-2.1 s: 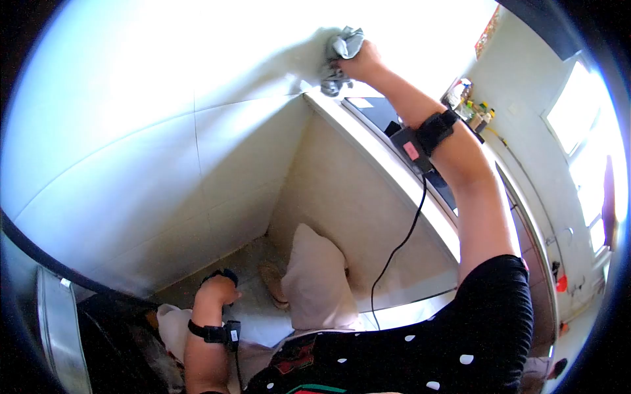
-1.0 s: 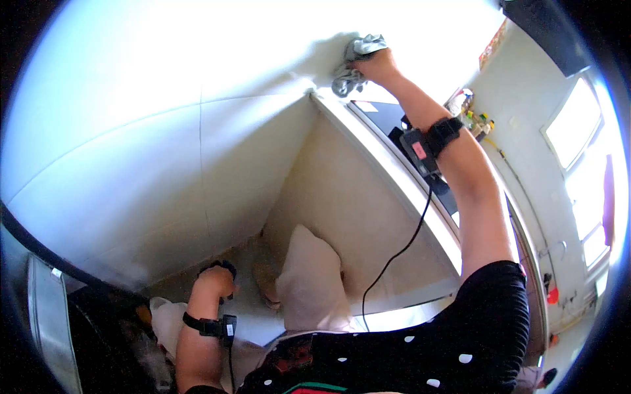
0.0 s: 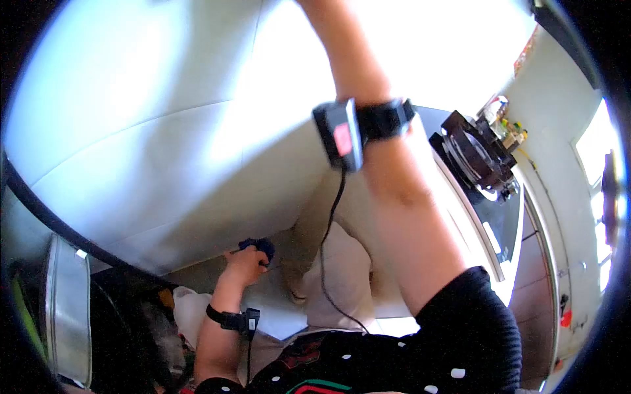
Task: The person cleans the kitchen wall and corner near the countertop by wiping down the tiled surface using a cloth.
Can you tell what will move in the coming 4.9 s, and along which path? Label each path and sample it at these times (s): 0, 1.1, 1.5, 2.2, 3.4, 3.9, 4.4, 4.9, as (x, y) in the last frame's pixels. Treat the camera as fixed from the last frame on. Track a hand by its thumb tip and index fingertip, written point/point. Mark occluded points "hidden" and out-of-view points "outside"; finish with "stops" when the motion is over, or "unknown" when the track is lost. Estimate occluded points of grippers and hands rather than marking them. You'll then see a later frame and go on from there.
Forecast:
light gray cloth: hidden (240, 186) (312, 122) (313, 141) (332, 115) (282, 131) (284, 132) (285, 135)
dark blue cloth: (259, 249) (255, 227) (262, 227) (260, 231) (267, 228) (269, 230) (274, 233) (274, 230)
left hand: (262, 272)/(263, 265) (233, 194)/(246, 194) (253, 199)/(255, 198) (252, 213)/(250, 206) (261, 211)/(258, 207) (264, 215)/(263, 211) (270, 219)/(268, 214) (270, 217)/(267, 213)
right hand: outside (248, 187)/(247, 184) (301, 126)/(309, 110) (290, 149)/(326, 126) (326, 120)/(337, 106) (277, 147)/(278, 127) (279, 141)/(294, 124) (282, 144)/(299, 127)

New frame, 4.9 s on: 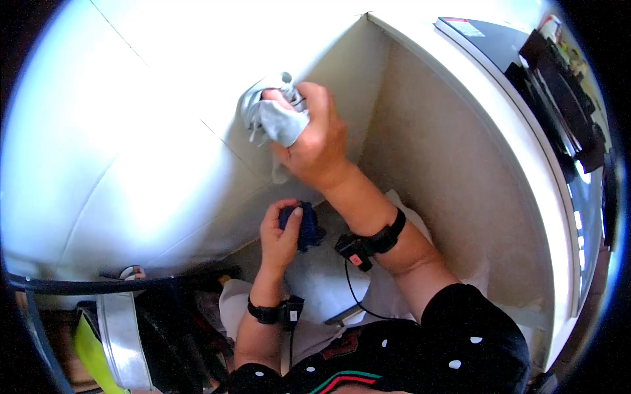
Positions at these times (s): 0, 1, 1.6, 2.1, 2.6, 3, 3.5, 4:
light gray cloth: (273, 112) (281, 99) (351, 56) (353, 36) (345, 61) (347, 58) (262, 91) (220, 85)
right hand: (275, 124)/(290, 94) (277, 115)/(294, 80) (337, 61)/(357, 34) (343, 50)/(350, 25) (333, 70)/(352, 38) (333, 69)/(352, 38) (275, 105)/(270, 68) (240, 105)/(225, 55)

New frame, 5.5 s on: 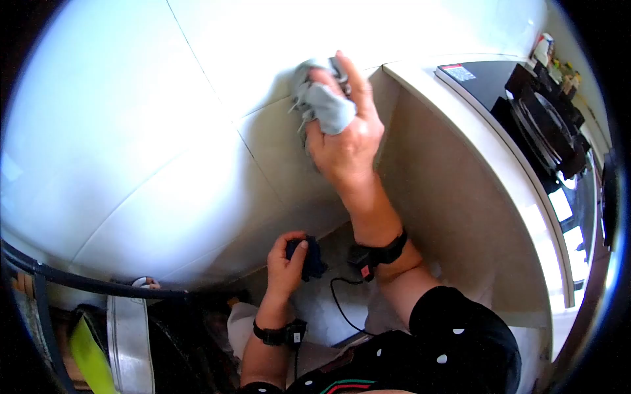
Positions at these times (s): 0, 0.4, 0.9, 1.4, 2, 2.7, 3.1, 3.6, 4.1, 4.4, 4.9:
light gray cloth: (320, 97) (277, 82) (264, 102) (314, 106) (331, 120) (253, 145) (336, 121) (270, 198) (272, 208) (266, 204) (263, 214)
dark blue cloth: (311, 258) (308, 256) (306, 258) (311, 257) (314, 257) (307, 256) (307, 256) (310, 260) (277, 256) (283, 258) (286, 256)
left hand: (305, 243)/(302, 235) (302, 241)/(299, 234) (300, 243)/(297, 235) (307, 242)/(305, 235) (310, 240)/(307, 233) (303, 241)/(300, 234) (304, 241)/(301, 234) (293, 249)/(278, 214) (250, 229)/(258, 211) (245, 231)/(254, 211) (246, 233)/(259, 213)
right hand: (324, 101)/(319, 71) (277, 107)/(281, 56) (270, 124)/(261, 69) (308, 124)/(326, 74) (319, 138)/(334, 126) (263, 152)/(256, 130) (325, 127)/(341, 99) (275, 207)/(270, 187) (291, 200)/(289, 193) (296, 201)/(295, 198) (307, 202)/(310, 198)

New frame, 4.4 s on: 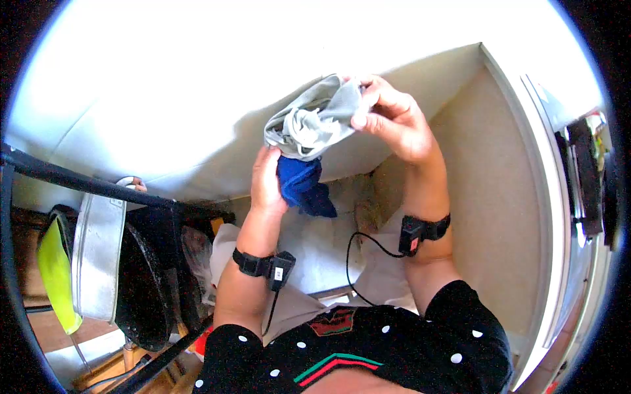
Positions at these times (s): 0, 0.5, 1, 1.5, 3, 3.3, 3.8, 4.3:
light gray cloth: (312, 118) (304, 128) (307, 140) (333, 130) (450, 48) (305, 47) (395, 81) (307, 124)
dark blue cloth: (304, 185) (310, 183) (312, 196) (296, 196) (312, 201) (312, 196) (303, 211) (296, 186)
left hand: (272, 143)/(287, 125) (274, 145)/(293, 127) (279, 161)/(305, 127) (284, 155)/(303, 128) (321, 166)/(330, 167) (323, 166)/(329, 167) (317, 181)/(319, 182) (292, 151)/(297, 152)
right hand: (357, 124)/(356, 121) (364, 130)/(368, 128) (323, 150)/(318, 123) (368, 99)/(366, 87) (443, 61)/(479, 59) (316, 64)/(329, 41) (394, 85)/(416, 75) (324, 128)/(324, 118)

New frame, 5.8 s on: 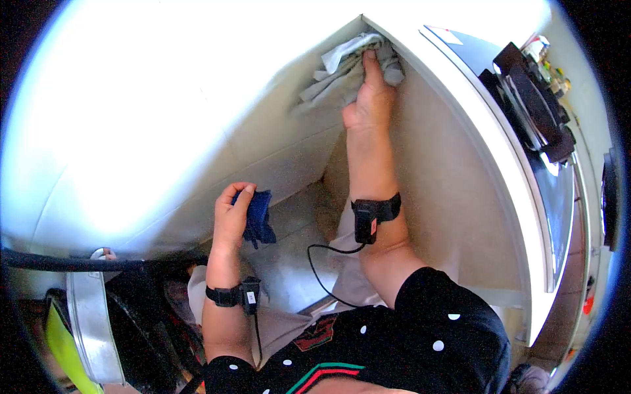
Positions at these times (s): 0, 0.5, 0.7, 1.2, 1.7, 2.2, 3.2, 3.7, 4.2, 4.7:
light gray cloth: (351, 67) (324, 143) (336, 112) (269, 136) (351, 81) (296, 138) (316, 112) (231, 167) (327, 124) (236, 148)
dark blue cloth: (257, 216) (259, 215) (259, 215) (255, 216) (253, 220) (258, 218) (243, 217) (245, 217) (255, 214) (253, 211)
left hand: (249, 187)/(253, 188) (253, 188)/(257, 189) (255, 187)/(258, 188) (249, 190)/(253, 191) (248, 193)/(253, 193) (254, 190)/(256, 190) (232, 188)/(237, 187) (234, 187)/(238, 187) (247, 184)/(251, 185) (245, 184)/(247, 185)
right hand: (368, 54)/(373, 49) (328, 137)/(325, 138) (339, 107)/(342, 102) (282, 141)/(286, 125) (348, 95)/(365, 79) (299, 144)/(306, 131) (322, 120)/(335, 96) (248, 171)/(245, 158) (332, 134)/(339, 127) (247, 159)/(255, 140)

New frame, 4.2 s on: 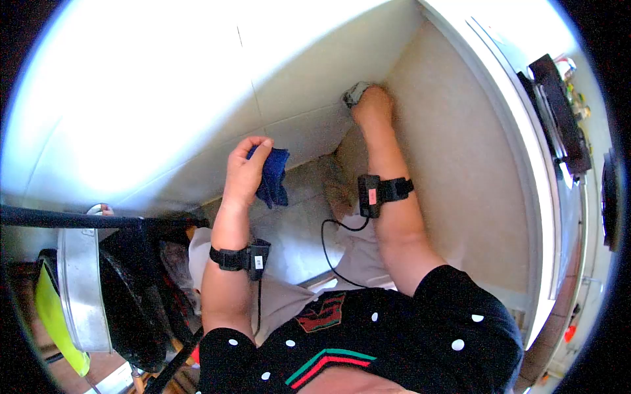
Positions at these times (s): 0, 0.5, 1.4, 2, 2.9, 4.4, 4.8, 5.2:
light gray cloth: (355, 95) (262, 102) (291, 89) (396, 48) (382, 59) (262, 122) (370, 56) (333, 101)
dark blue cloth: (272, 175) (271, 171) (272, 174) (268, 173) (270, 174) (278, 192) stops
left hand: (268, 142)/(272, 144) (266, 141)/(268, 144) (269, 144)/(271, 146) (266, 143)/(268, 146) (269, 145)/(272, 146) (286, 169)/(285, 165) (290, 173)/(289, 167) (289, 168)/(287, 163)
right hand: (359, 105)/(367, 99) (273, 115)/(283, 96) (300, 103)/(311, 82) (385, 53)/(405, 43) (370, 65)/(379, 57) (281, 130)/(280, 109) (360, 58)/(381, 47) (349, 88)/(334, 87)

